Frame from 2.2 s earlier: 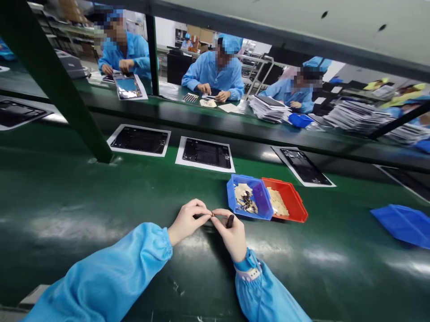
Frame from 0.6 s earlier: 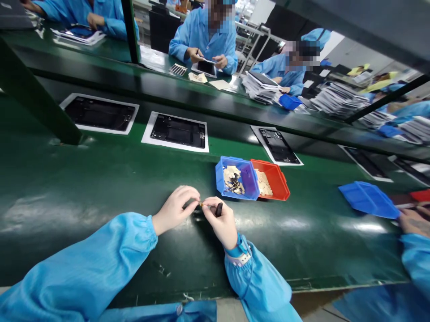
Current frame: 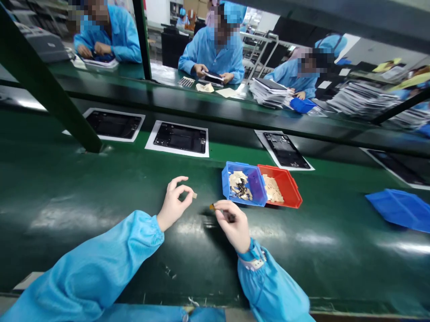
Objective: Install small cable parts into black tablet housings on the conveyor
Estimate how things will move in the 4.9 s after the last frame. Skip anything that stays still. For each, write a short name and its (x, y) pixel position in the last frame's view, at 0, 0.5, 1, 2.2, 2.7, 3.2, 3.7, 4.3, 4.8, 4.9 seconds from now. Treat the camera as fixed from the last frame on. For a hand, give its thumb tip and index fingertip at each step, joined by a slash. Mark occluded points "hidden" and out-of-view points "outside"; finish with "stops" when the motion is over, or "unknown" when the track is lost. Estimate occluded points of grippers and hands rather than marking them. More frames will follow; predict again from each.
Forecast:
black tweezers: (228, 216) (250, 244) (241, 231) (216, 226) (214, 222) (217, 221) (251, 220) (264, 230) stops
black tablet housing on white sheet: (285, 150) (285, 150) (285, 150) (285, 150) (285, 150) (285, 150) (285, 150) (285, 150) (237, 141) (227, 138)
small black cable part with amber tab: (212, 207) (261, 280) (241, 262) (187, 215) (189, 223) (188, 222) (222, 221) (234, 229) (245, 236) (246, 237)
left hand: (190, 194)/(192, 197) (279, 180)/(279, 186) (225, 234)/(222, 241) (182, 214)/(179, 220) (185, 221)/(182, 229) (183, 214)/(182, 224) (179, 174)/(181, 178) (242, 145)/(240, 148) (230, 131)/(227, 132) (219, 129)/(216, 129)
right hand: (217, 211)/(214, 210) (265, 287)/(230, 259) (243, 267)/(221, 211) (201, 225)/(198, 215) (205, 221)/(200, 217) (205, 220)/(200, 217) (241, 218)/(234, 215) (265, 229)/(249, 228) stops

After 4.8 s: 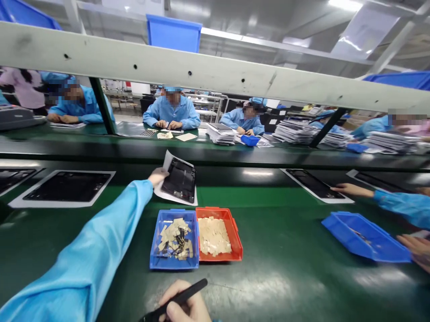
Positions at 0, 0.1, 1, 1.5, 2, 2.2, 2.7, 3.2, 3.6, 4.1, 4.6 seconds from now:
black tweezers: (176, 301) (177, 301) (91, 287) (33, 278) (59, 273) (59, 275) (63, 274) (63, 274) (62, 276) (61, 279) (67, 273)
black tablet housing on white sheet: (179, 179) (165, 178) outside outside outside stops
small black cable part with amber tab: (143, 319) (145, 321) (58, 299) (6, 286) (33, 290) (34, 292) stops
left hand: (171, 170)/(170, 170) (157, 169)/(157, 170) outside (22, 297)/(38, 282) (3, 301)/(1, 309) (6, 301)/outside (6, 304)/(1, 311) (6, 302)/(0, 311) (6, 301)/(18, 300) (1, 315)/(30, 294) (2, 315)/(31, 294)

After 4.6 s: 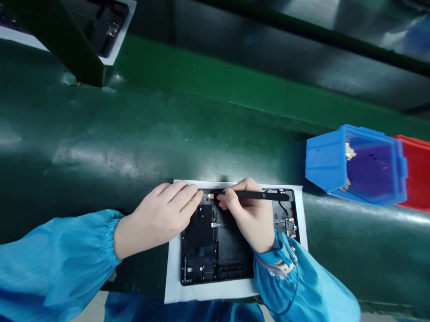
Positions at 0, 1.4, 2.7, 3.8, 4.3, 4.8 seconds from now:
black tweezers: (251, 195) (224, 219) (199, 243) outside hidden hidden
black tablet housing on white sheet: (236, 235) (236, 235) (236, 235) (265, 271) (329, 41) (341, 32)
left hand: (190, 206)/(202, 194) (189, 211)/(199, 197) (189, 216)/(201, 196) (231, 193)/(231, 186) outside/(261, 12) (252, 22)/(256, 19)
right hand: (226, 188)/(226, 196) (224, 203)/(223, 207) (207, 215)/(204, 213) (330, 294)/(319, 287) (363, 267)/(332, 256) unknown

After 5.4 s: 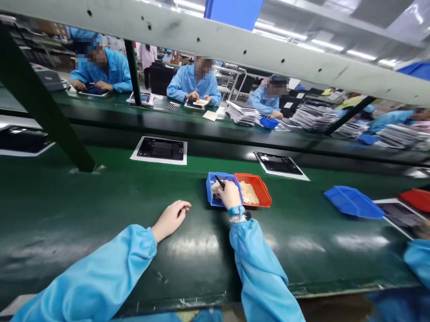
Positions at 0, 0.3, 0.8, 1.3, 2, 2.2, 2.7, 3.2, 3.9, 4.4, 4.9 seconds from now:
black tweezers: (220, 182) (224, 184) (205, 209) (199, 217) (263, 195) (263, 196) (203, 216) (206, 214) (223, 217) (236, 242) (230, 235)
small black cable part with amber tab: hidden hidden (192, 207) (189, 209) (193, 211) (193, 211) (191, 212) (192, 212) (212, 220) (239, 266) (228, 253)
small beige backing paper: hidden hidden hidden hidden hidden hidden hidden hidden (184, 202) (254, 183) hidden
left hand: (184, 210)/(191, 208) (183, 210)/(191, 208) (189, 209)/(191, 209) (187, 209)/(192, 211) (189, 214)/(192, 216) (190, 214)/(194, 214) (186, 211)/(187, 212) (187, 212)/(190, 212) (182, 201)/(182, 203) (252, 180)/(252, 184) (225, 224)/(222, 233)
right hand: (219, 187)/(219, 185) (220, 186)/(222, 188) (196, 204)/(195, 203) (190, 210)/(188, 205) (254, 190)/(253, 192) (256, 194)/(255, 193) (191, 214)/(188, 213) (192, 213)/(192, 215) (210, 218)/(210, 210) (244, 274)/(217, 252) (224, 259)/(209, 210)

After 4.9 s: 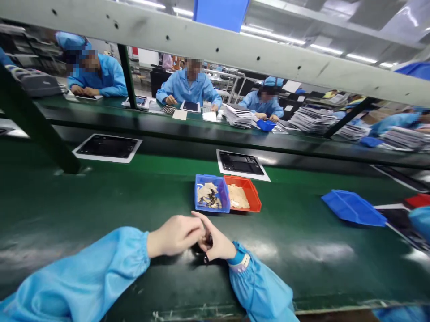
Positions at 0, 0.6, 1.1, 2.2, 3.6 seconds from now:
black tweezers: (209, 240) (168, 219) (171, 221) (168, 220) (166, 219)
small black cable part with amber tab: (206, 259) (144, 217) (146, 223) (148, 225) (148, 234)
left hand: (201, 228)/(199, 237) (137, 215)/(137, 227) (141, 220)/(137, 227) (142, 222)/(140, 232) (128, 212)/(134, 214)
right hand: (200, 266)/(190, 213) (175, 204)/(160, 205) (160, 219)/(158, 214) (157, 220)/(155, 220) (164, 218)/(160, 224)

